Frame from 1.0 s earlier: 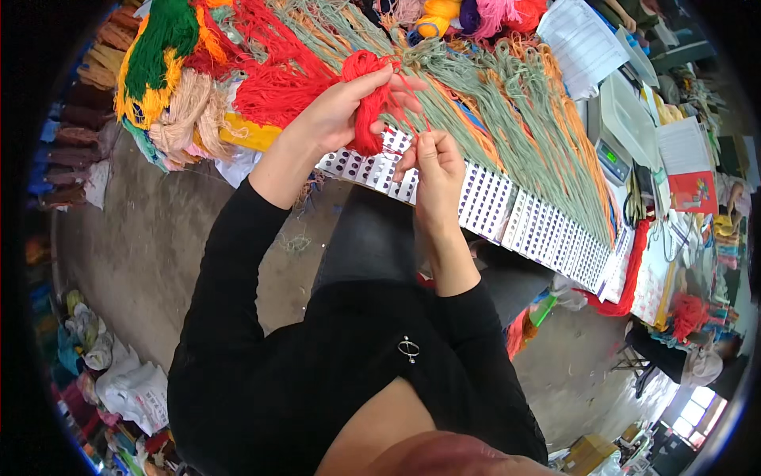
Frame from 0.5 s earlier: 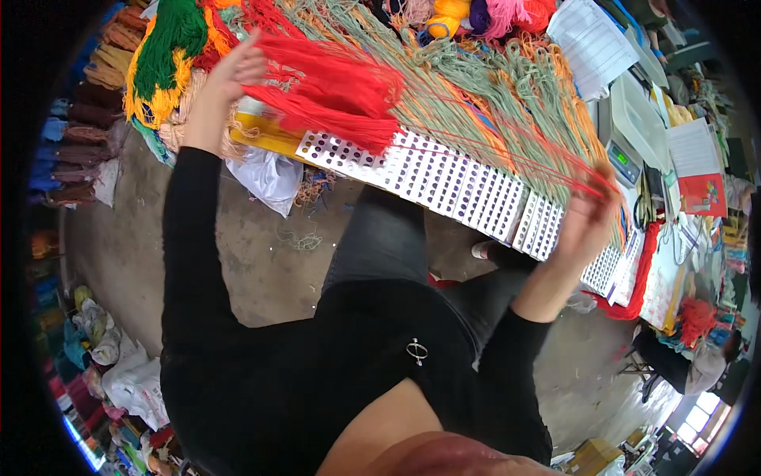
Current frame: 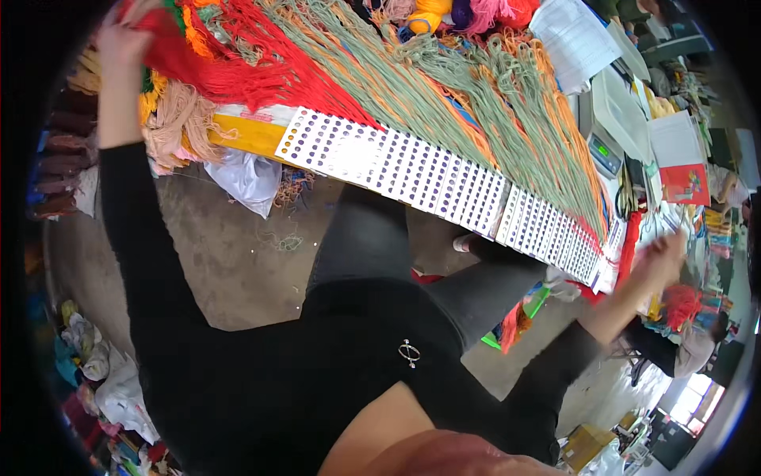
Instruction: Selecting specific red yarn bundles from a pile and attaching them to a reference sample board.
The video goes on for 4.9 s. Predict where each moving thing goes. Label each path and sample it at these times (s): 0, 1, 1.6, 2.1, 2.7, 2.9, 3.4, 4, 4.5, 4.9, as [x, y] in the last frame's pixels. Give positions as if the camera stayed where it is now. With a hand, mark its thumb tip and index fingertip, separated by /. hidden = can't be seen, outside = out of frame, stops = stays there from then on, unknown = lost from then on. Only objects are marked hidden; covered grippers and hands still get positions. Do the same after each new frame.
large red yarn bundle: [304, 94] [301, 101] [308, 101] [287, 81] [327, 100] [329, 96] [309, 104] [319, 108] [307, 107] [240, 82]
thin bunch of red yarn strands: [590, 232] [498, 191] [473, 191] [355, 107] hidden hidden hidden hidden hidden hidden
thin bunch of red yarn strands: hidden hidden hidden hidden hidden hidden hidden [428, 117] [496, 145] [641, 275]
right hand: [666, 226]/[664, 219] [397, 133]/[404, 133] [395, 139]/[406, 134] [395, 139]/[405, 135] [436, 126]/[425, 128] [439, 129]/[428, 133] [447, 134]/[432, 137] [434, 125]/[424, 129] [596, 188]/[588, 171] [668, 264]/[670, 262]

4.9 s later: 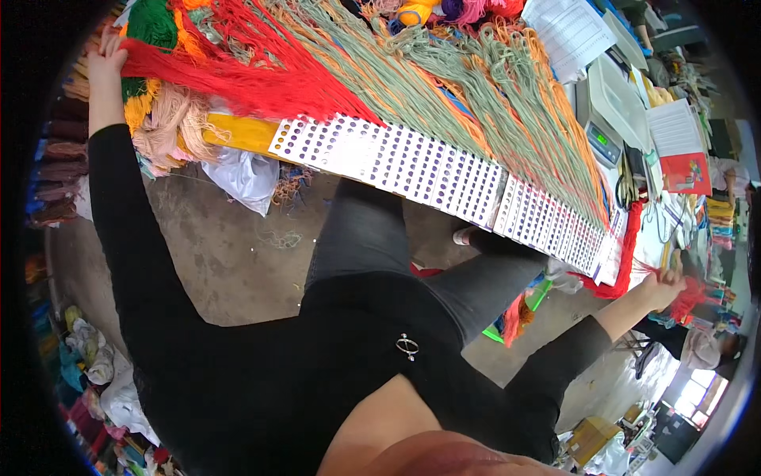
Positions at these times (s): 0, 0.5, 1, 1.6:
large red yarn bundle: [232, 81] [283, 111] [293, 104] [293, 103]
thin bunch of red yarn strands: [646, 267] [499, 181] stops
left hand: [104, 44]/[111, 34] [374, 116]/[383, 135] [391, 134]/[392, 132] [384, 117]/[378, 125]
right hand: [674, 255]/[675, 253] [406, 132]/[403, 136] [405, 129]/[405, 133] [399, 132]/[411, 128]

